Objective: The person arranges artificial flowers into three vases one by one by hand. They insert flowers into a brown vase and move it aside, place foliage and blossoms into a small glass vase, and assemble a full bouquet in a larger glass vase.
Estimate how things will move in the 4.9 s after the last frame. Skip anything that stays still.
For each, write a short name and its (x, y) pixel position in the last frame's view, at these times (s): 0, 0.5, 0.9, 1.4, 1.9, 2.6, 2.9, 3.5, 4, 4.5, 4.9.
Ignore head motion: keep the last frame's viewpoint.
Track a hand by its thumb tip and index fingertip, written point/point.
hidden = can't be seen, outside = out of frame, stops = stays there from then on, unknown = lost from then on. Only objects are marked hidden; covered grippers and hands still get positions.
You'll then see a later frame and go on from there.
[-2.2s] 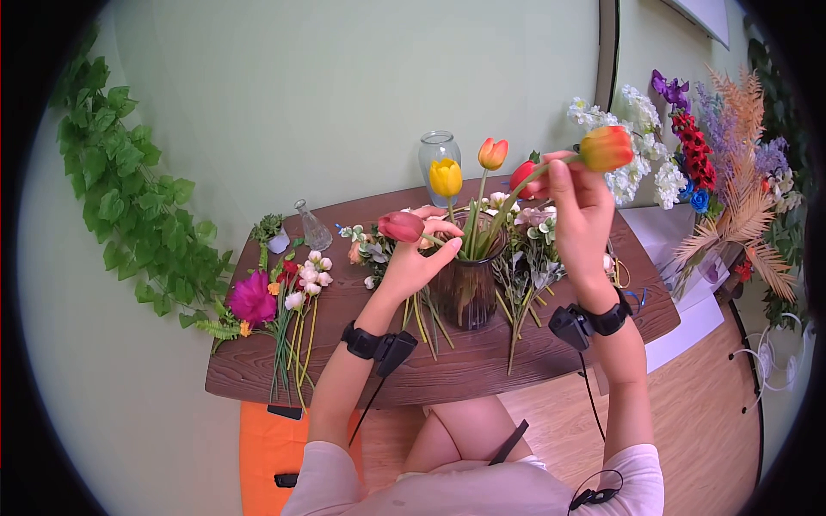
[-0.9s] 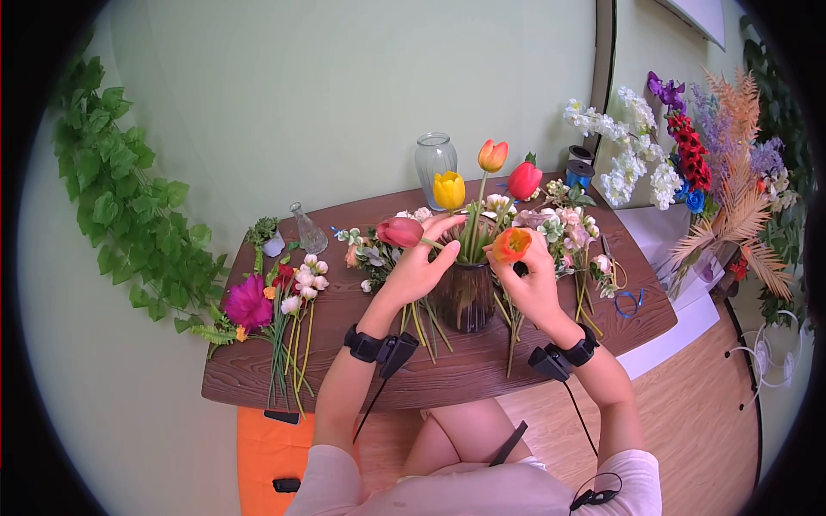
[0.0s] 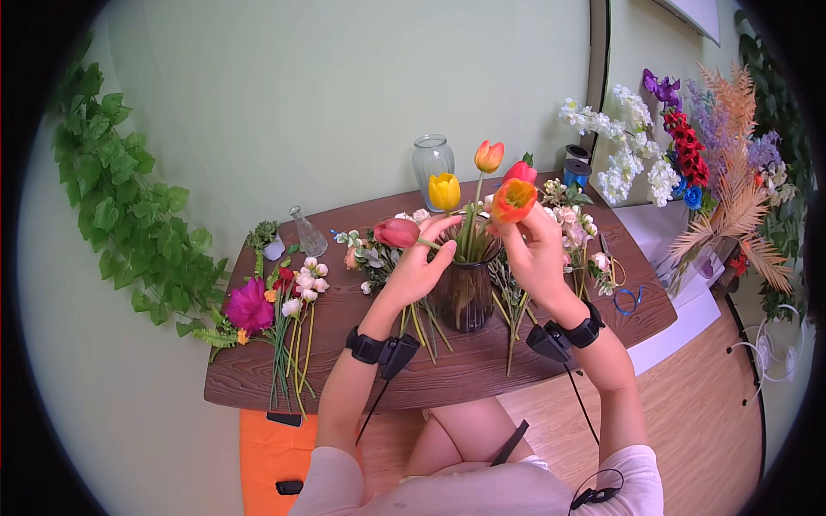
orange tulip: (514, 200) (525, 221) (525, 230) (483, 247) (516, 240) (358, 135) stops
brown glass vase: (463, 293) (463, 293) (463, 293) (463, 293) (463, 293) (460, 292) (458, 292) (380, 203) (349, 183) (361, 197) (365, 198)
left hand: (453, 244)/(459, 218) (453, 245)/(460, 219) (459, 249)/(459, 219) (459, 259)/(456, 225) (455, 265)/(450, 228) (392, 292)/(374, 258) (374, 352)/(356, 326) (364, 377)/(344, 357) (371, 375)/(355, 359) (370, 372)/(356, 359) unknown
right hand: (500, 217)/(495, 208) (507, 234)/(503, 228) (502, 248)/(497, 237) (490, 265)/(484, 246) (493, 266)/(491, 245) (454, 276)/(476, 238) (452, 269)/(469, 236) (366, 163)/(389, 131) (334, 154)/(358, 132) (347, 176)/(365, 154) (350, 174)/(371, 153)

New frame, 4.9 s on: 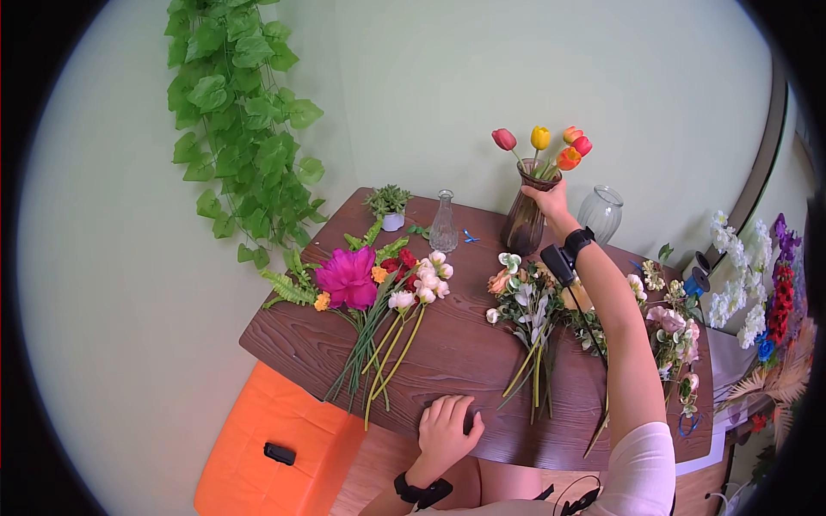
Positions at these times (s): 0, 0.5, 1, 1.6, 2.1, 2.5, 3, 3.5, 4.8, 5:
small glass bud vase: (444, 224) (444, 224) (442, 227) (526, 328) (588, 386) (582, 388) stops
fern bunch with yellow flower: (296, 284) (296, 284) (296, 284) (296, 284) (296, 284) (296, 284) (296, 284) (296, 284) (312, 295) (313, 299)
right hand: (523, 187)/(549, 176) (462, 208)/(459, 201) (426, 201)/(441, 191) (611, 298)/(572, 275) (644, 381)/(622, 360) (626, 389)/(603, 377) (633, 409)/(625, 396) (620, 434)/(605, 439) (613, 437)/(603, 441) (612, 437)/(603, 441)

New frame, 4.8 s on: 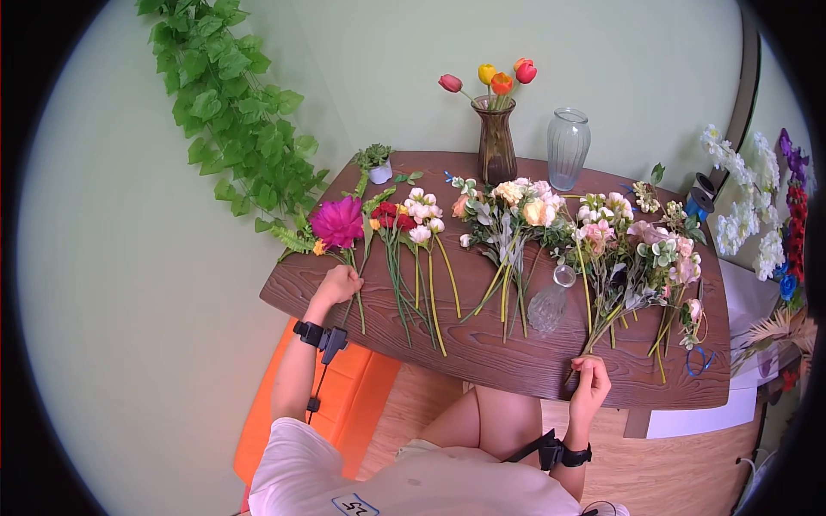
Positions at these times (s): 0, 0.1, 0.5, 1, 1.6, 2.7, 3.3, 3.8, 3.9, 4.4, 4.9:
fern bunch with yellow flower: (299, 236) (299, 238) (298, 237) (311, 189) (305, 129) (664, 116) (603, 190) (583, 194) (581, 193) (569, 193) (569, 193)
large magenta peony: (337, 222) (337, 222) (337, 222) (371, 207) (361, 229) (361, 229) (361, 229) (361, 229) (361, 229) (360, 226) (343, 205)
left hand: (366, 284)/(355, 285) (374, 279)/(370, 285) (355, 270)/(339, 270) (341, 251)/(343, 259) (333, 215)/(343, 212) (614, 186)/(614, 181) (563, 242)/(565, 237) (550, 267)/(550, 247) (531, 274)/(530, 251) (360, 273)/(351, 273) (334, 258)/(333, 265)

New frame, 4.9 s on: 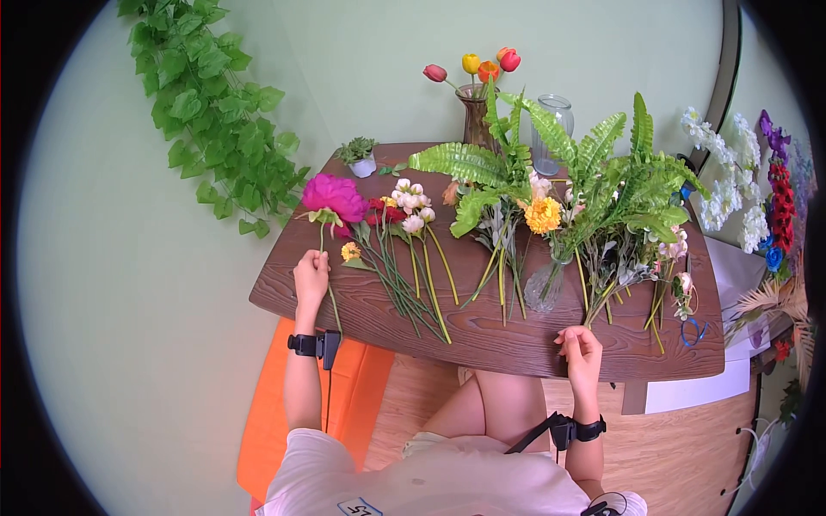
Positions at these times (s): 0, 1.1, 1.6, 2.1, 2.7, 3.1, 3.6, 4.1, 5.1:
fern bunch with yellow flower: (561, 175) (561, 175) (562, 175) (532, 172) (485, 169) (630, 156) stops
large magenta peony: (333, 199) (607, 266) (761, 183) (680, 147) (617, 150) (550, 197) (563, 193) stops
small red flower stem: hidden hidden hidden hidden hidden hidden hidden (391, 216) (531, 377)
left hand: (326, 253)/(325, 261) (542, 323)/(548, 299) (547, 236)/(546, 218) (559, 229)/(560, 217) (557, 232)/(557, 221) (536, 252)/(545, 219) (521, 265)/(524, 244) (396, 261)/(383, 260) (505, 332)/(507, 326)
right hand: (569, 331)/(561, 335) (580, 326)/(605, 264) (703, 218)/(726, 197) (647, 205)/(681, 172) (603, 207)/(618, 179) (568, 226)/(567, 208) (574, 249)/(594, 201) (559, 321)/(567, 300) (521, 358)/(523, 332)

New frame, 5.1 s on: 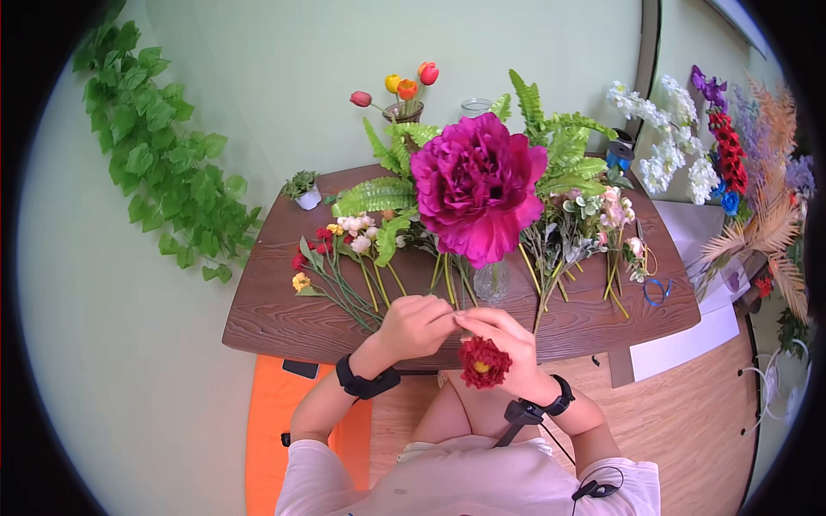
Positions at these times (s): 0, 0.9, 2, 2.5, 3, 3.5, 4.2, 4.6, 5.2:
small red flower stem: (484, 361) (661, 137) (598, 118) (641, 102) (605, 123) (566, 176) (550, 170) stops
small red flower stem with leaf: hidden hidden hidden hidden hidden hidden (320, 234) (322, 235) (321, 196)
left hand: (452, 325)/(451, 319) (478, 242)/(478, 212) (473, 243)/(472, 220) (469, 235)/(473, 221) (470, 233)/(471, 214) (474, 237)/(475, 222) (424, 259)/(415, 251) (377, 280)/(362, 280) (330, 249)/(331, 257)
right hand: (469, 345)/(463, 320) (601, 167)/(598, 168) (545, 156)/(560, 167) (579, 134)/(585, 150) (552, 163)/(561, 181) (519, 219)/(526, 228) (515, 235)/(523, 217) (519, 271)/(528, 256) (505, 304)/(506, 294)

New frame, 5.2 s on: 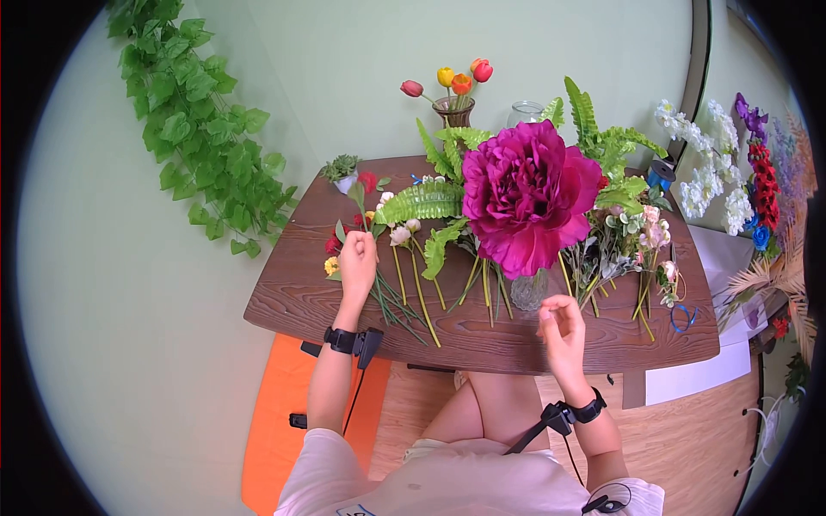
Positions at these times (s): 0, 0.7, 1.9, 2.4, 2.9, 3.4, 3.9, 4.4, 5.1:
small red flower stem with leaf: (366, 182) (642, 326) (666, 209) (583, 190) (603, 219) (617, 235) (599, 217) (610, 219) (610, 219)
small yellow flower stem: (332, 266) (332, 266) (332, 266) (332, 266) (332, 266) (332, 266) (332, 266) (332, 265) (314, 214)
left hand: (370, 236)/(370, 245) (529, 338)/(530, 329) (515, 239)/(514, 212) (510, 246)/(512, 220) (512, 245)/(516, 223) (514, 252)/(515, 226) (513, 256)/(518, 239) (384, 279)/(371, 277) (347, 252)/(334, 246)
right hand: (543, 313)/(545, 304) (549, 333)/(543, 324) (601, 219)/(598, 217) (563, 242)/(570, 247) (567, 240)/(573, 244) (578, 230)/(573, 238) (568, 239)/(576, 233) (570, 304)/(573, 294) (537, 330)/(534, 330)

